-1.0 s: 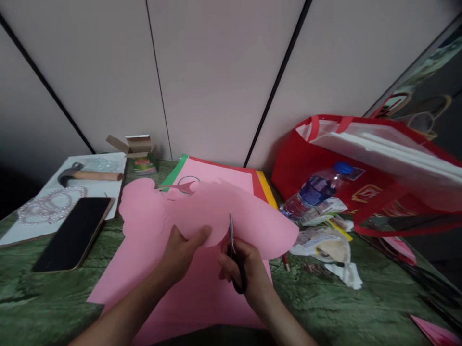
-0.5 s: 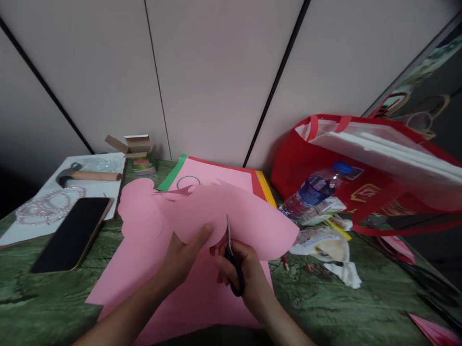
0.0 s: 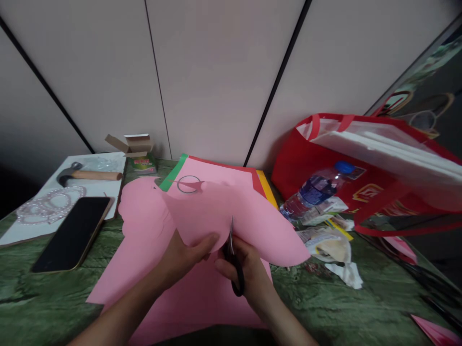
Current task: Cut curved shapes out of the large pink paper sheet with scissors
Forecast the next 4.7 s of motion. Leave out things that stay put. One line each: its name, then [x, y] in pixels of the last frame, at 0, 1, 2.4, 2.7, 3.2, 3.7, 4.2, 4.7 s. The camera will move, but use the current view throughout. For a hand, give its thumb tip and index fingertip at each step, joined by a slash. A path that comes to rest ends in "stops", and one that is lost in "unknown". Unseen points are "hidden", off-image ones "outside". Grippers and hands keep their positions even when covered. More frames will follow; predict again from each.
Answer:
left hand: [216, 236]/[208, 249] [216, 234]/[210, 247] [214, 231]/[207, 245] [213, 230]/[206, 243] [211, 229]/[204, 243] [217, 235]/[211, 251] [220, 244]/[222, 242] [221, 243]/[221, 247]
right hand: [212, 265]/[217, 260] [215, 257]/[217, 259] [218, 255]/[225, 262] [217, 254]/[224, 262] [216, 256]/[222, 262] [213, 257]/[218, 267] stops

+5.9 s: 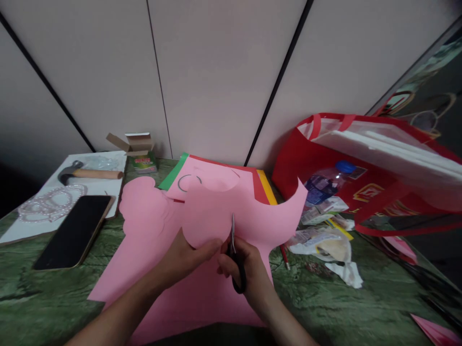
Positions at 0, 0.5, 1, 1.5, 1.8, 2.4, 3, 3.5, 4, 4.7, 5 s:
pink paper piece with rounded edge: [220, 217] [220, 217] [220, 216] [219, 216] [218, 216] [216, 220] [216, 219] [215, 218] [214, 218] stops
left hand: [220, 240]/[221, 250] [222, 240]/[223, 252] [219, 240]/[221, 249] [214, 238]/[216, 234] [215, 233]/[208, 247] [224, 240]/[224, 226] [223, 239]/[223, 229] [222, 240]/[220, 253] [219, 239]/[221, 252] [214, 239]/[210, 248] [213, 238]/[211, 243]

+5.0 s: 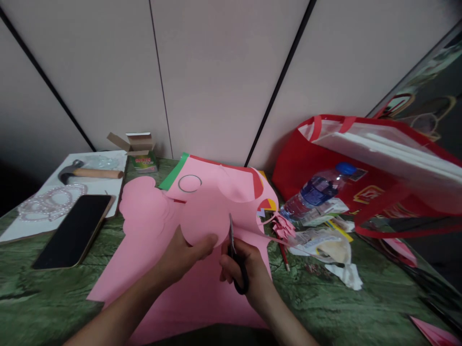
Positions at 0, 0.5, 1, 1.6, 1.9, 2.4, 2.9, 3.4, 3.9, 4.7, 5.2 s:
left hand: [213, 239]/[211, 244] [212, 236]/[208, 238] [214, 232]/[206, 251] [224, 237]/[222, 226] [223, 238]/[222, 232] [224, 239]/[220, 258] [219, 238]/[215, 247] [220, 238]/[220, 248] [215, 235]/[217, 239] [220, 234]/[223, 239] [219, 234]/[222, 250]

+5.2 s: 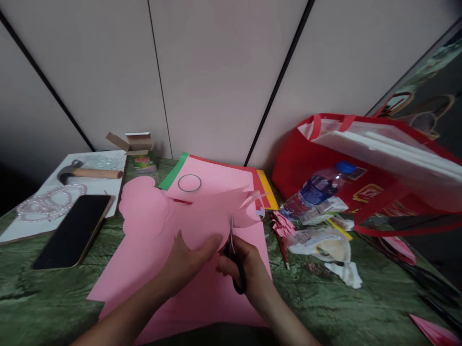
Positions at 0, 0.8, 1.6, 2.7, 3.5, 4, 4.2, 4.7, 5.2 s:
left hand: [219, 234]/[222, 249] [221, 234]/[220, 248] [216, 232]/[213, 245] [222, 235]/[219, 236] [222, 235]/[219, 244] [216, 234]/[215, 237] [215, 234]/[215, 239] [214, 231]/[213, 237] [213, 228]/[206, 240]

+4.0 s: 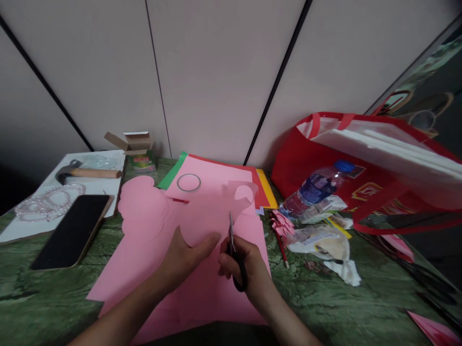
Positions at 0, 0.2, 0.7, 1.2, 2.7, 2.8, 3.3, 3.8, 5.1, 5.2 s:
left hand: [215, 233]/[213, 237] [214, 233]/[214, 238] [212, 231]/[212, 237] [212, 228]/[205, 240] [221, 239]/[223, 248] [222, 238]/[223, 249] [220, 236]/[220, 250] [218, 236]/[220, 239] [213, 231]/[213, 231] [213, 231]/[212, 234]

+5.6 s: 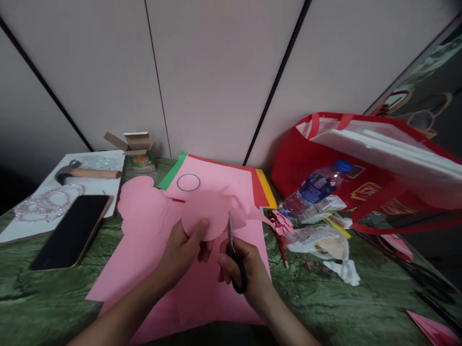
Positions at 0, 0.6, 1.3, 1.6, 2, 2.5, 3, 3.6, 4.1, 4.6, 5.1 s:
left hand: [209, 220]/[208, 249] [221, 238]/[213, 254] [220, 238]/[212, 249] [216, 236]/[211, 244] [216, 236]/[211, 245] [213, 230]/[203, 247] [215, 226]/[205, 257] [217, 230]/[204, 252] [217, 233]/[204, 254] [221, 237]/[212, 258] [222, 237]/[210, 259]
right hand: [216, 254]/[222, 259] [214, 254]/[222, 252] [215, 254]/[223, 254] [217, 253]/[223, 254] [218, 252]/[225, 256] [217, 253]/[223, 256] [213, 257]/[220, 264] [208, 261]/[217, 255] [213, 260]/[219, 248] [214, 258]/[223, 255] [217, 256]/[226, 254]

